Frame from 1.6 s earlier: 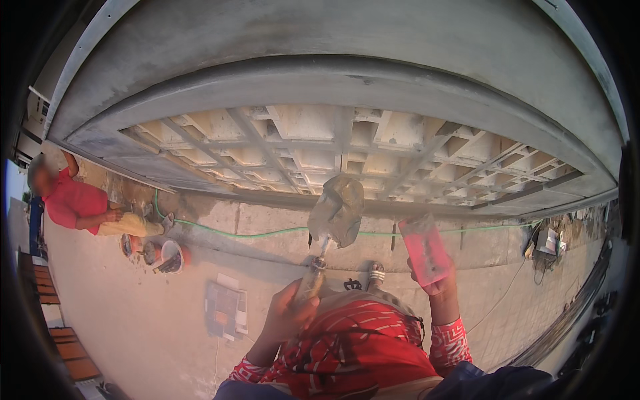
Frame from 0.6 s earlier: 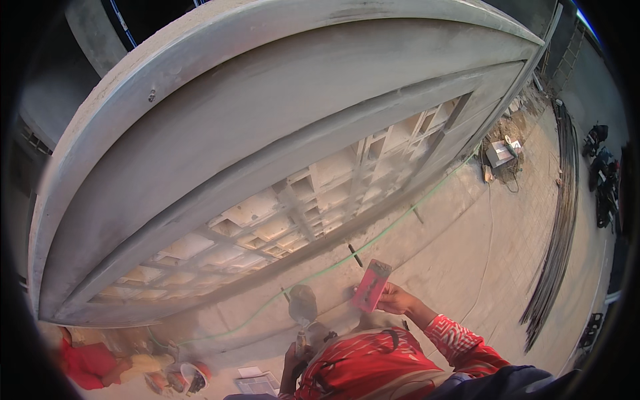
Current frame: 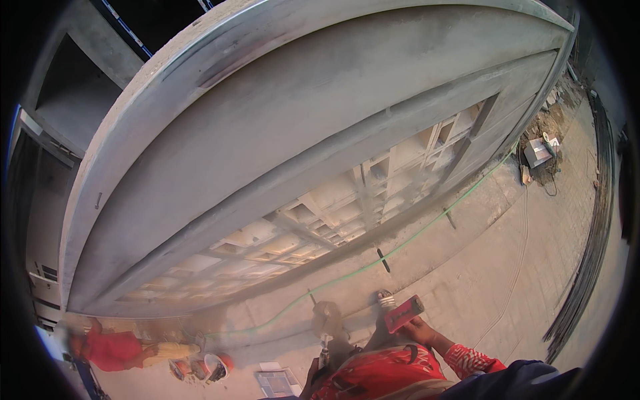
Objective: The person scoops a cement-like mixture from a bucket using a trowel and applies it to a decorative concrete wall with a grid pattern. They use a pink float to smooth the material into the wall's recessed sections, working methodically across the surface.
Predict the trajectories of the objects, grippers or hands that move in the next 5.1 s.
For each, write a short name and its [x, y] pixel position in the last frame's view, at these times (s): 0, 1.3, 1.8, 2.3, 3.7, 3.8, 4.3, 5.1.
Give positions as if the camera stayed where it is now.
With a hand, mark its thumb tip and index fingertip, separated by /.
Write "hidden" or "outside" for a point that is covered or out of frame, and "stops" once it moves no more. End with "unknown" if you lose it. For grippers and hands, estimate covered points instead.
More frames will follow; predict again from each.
metal trowel with wooden handle: [328, 326] [266, 352] [213, 347] [168, 345] [144, 339] [144, 339] stops
pink plastering float: [403, 314] [318, 356] [234, 343] [180, 334] [160, 345] [160, 346] [165, 343] [158, 347]
left hand: [334, 362]/[329, 351] [284, 392]/[276, 383] [230, 383]/[224, 375] [187, 378]/[182, 371] [157, 377]/[160, 369] stops
right hand: [402, 323]/[395, 322] [322, 360]/[325, 347] [235, 351]/[236, 343] [179, 333]/[178, 323] [156, 344]/[159, 337] [157, 345]/[159, 337] [164, 343]/[163, 336] [156, 345]/[154, 338]

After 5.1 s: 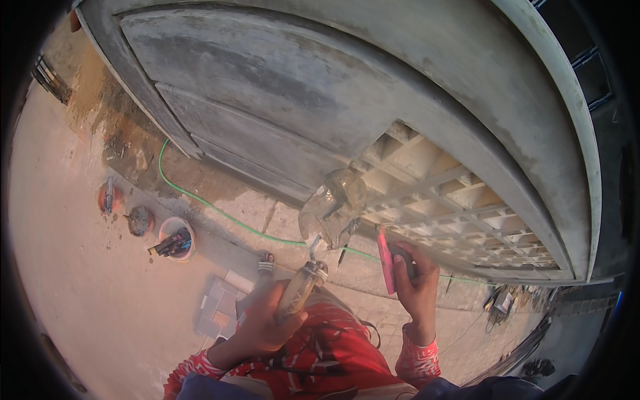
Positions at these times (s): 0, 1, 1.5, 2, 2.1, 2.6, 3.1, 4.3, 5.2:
metal trowel with wooden handle: [328, 218] [314, 222] [300, 210] [285, 212] [278, 212] [257, 208] [258, 206] [256, 214] [260, 219]
pink plastering float: [386, 260] [346, 261] [380, 235] [367, 192] [365, 187] [362, 172] [363, 176] [373, 180] [390, 187]
left hand: [302, 314]/[298, 288] [305, 289]/[299, 279] [286, 286]/[282, 269] [273, 292]/[268, 280] [266, 291]/[262, 279] [246, 288]/[243, 275] [245, 284]/[241, 272] [248, 290]/[243, 281] [257, 296]/[250, 284]
right hand: [398, 259]/[397, 243] [353, 248]/[345, 246] [379, 244]/[376, 224] [360, 208]/[373, 204] [357, 200]/[370, 197] [350, 186]/[362, 183] [350, 185]/[361, 183] [364, 201]/[370, 182] [381, 210]/[384, 189]

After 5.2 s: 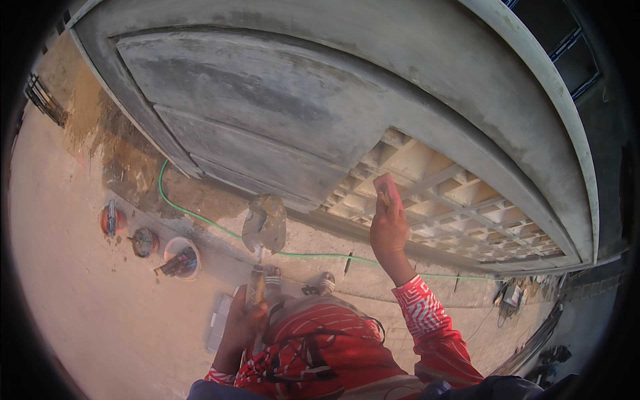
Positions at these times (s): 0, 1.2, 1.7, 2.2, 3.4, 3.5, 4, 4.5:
metal trowel with wooden handle: [264, 232] [321, 235] [318, 236] [329, 229] [271, 229] stops
pink plastering float: [388, 192] [343, 250] [344, 250] [374, 242] [366, 188] [365, 187] [365, 189] [373, 193]
left hand: [267, 306]/[259, 296] [308, 311]/[303, 291] [312, 309]/[300, 291] [313, 304]/[305, 284] [262, 303]/[258, 288] [259, 303]/[254, 290] [252, 303]/[248, 290] [255, 300]/[253, 286]
right hand: [381, 215]/[382, 194] [357, 250]/[356, 234] [349, 240]/[343, 237] [383, 231]/[365, 223] [356, 199]/[369, 201] [355, 197]/[369, 199] [356, 200]/[369, 201] [370, 215]/[377, 195]

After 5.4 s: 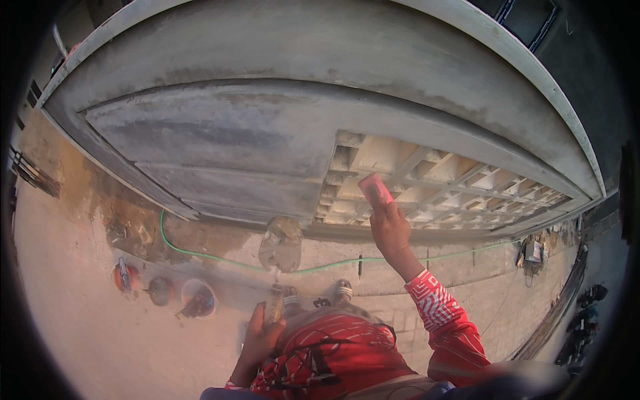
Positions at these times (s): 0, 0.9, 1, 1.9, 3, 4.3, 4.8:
metal trowel with wooden handle: [280, 252] [263, 255] [264, 254] [267, 255] [266, 256] [270, 261] [275, 259]
pink plastering float: [376, 192] [360, 192] [362, 190] [360, 188] [358, 192] [386, 192] [396, 193]
right hand: [374, 214]/[379, 197] [353, 203]/[365, 203] [353, 201]/[365, 201] [352, 195]/[365, 191] [362, 213]/[354, 192] [386, 211]/[384, 201] [393, 209]/[395, 205]

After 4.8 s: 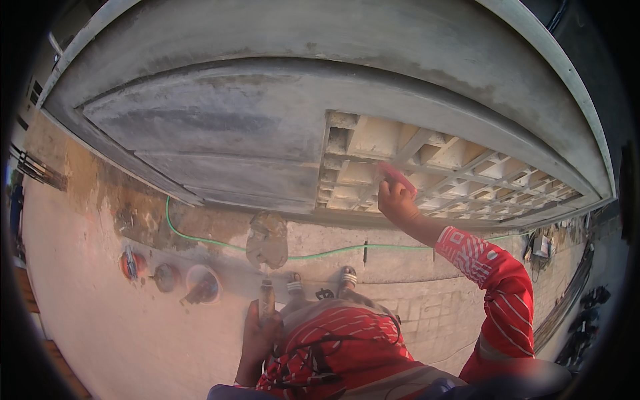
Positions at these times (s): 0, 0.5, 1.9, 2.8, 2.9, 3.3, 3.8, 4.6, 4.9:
metal trowel with wooden handle: [267, 247] [269, 246] [257, 249] [282, 238] [286, 237] [301, 233] stops
pink plastering float: [397, 179] [381, 172] [347, 174] [375, 238] [375, 239] [348, 252] [339, 259] stops
left hand: [277, 316]/[271, 306] [278, 315]/[273, 305] [272, 318]/[266, 312] [285, 317]/[277, 305] [287, 318]/[279, 305] [299, 319]/[293, 304] [303, 320]/[298, 303] [306, 320]/[300, 310] [308, 321]/[301, 313]
right hand: [393, 195]/[395, 191] [382, 188]/[384, 184] [350, 190]/[352, 186] [382, 242]/[368, 239] [382, 244]/[368, 240] [363, 250]/[354, 240] [350, 259]/[345, 247] [348, 258]/[344, 246] [343, 257]/[342, 246]

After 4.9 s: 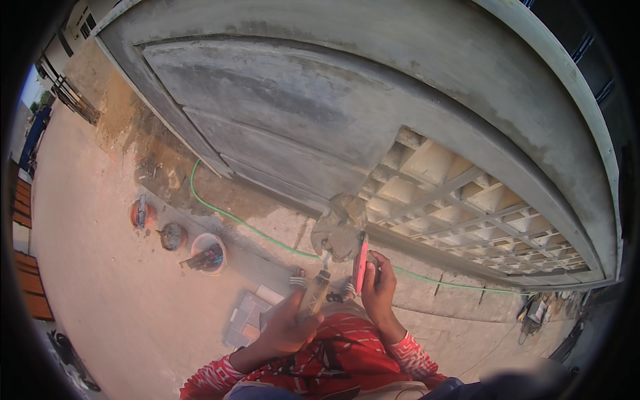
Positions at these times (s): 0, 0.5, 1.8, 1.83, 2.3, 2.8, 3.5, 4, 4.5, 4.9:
metal trowel with wooden handle: [336, 235] [338, 230] [325, 247] [325, 247] [330, 234] [333, 230] [346, 231] [345, 232] [345, 233] [341, 236]
pink plastering float: [361, 263] [387, 276] [337, 234] [338, 234] [391, 248] [389, 268] [392, 270] [389, 262] [386, 255] [391, 256]
left hand: [321, 317]/[315, 308] [320, 315]/[316, 301] [318, 320]/[315, 306] [318, 320]/[315, 305] [316, 318]/[314, 304] [313, 317]/[310, 299] [319, 320]/[315, 299] [318, 320]/[313, 296] [323, 322]/[316, 295] [317, 320]/[309, 297]
right hand: [368, 266]/[370, 255] [399, 272]/[388, 265] [356, 259]/[356, 253] [357, 260]/[358, 254] [403, 244]/[398, 227] [404, 262]/[389, 268] [409, 266]/[398, 268] [407, 256]/[396, 258] [403, 243]/[385, 242] [409, 256]/[393, 241]

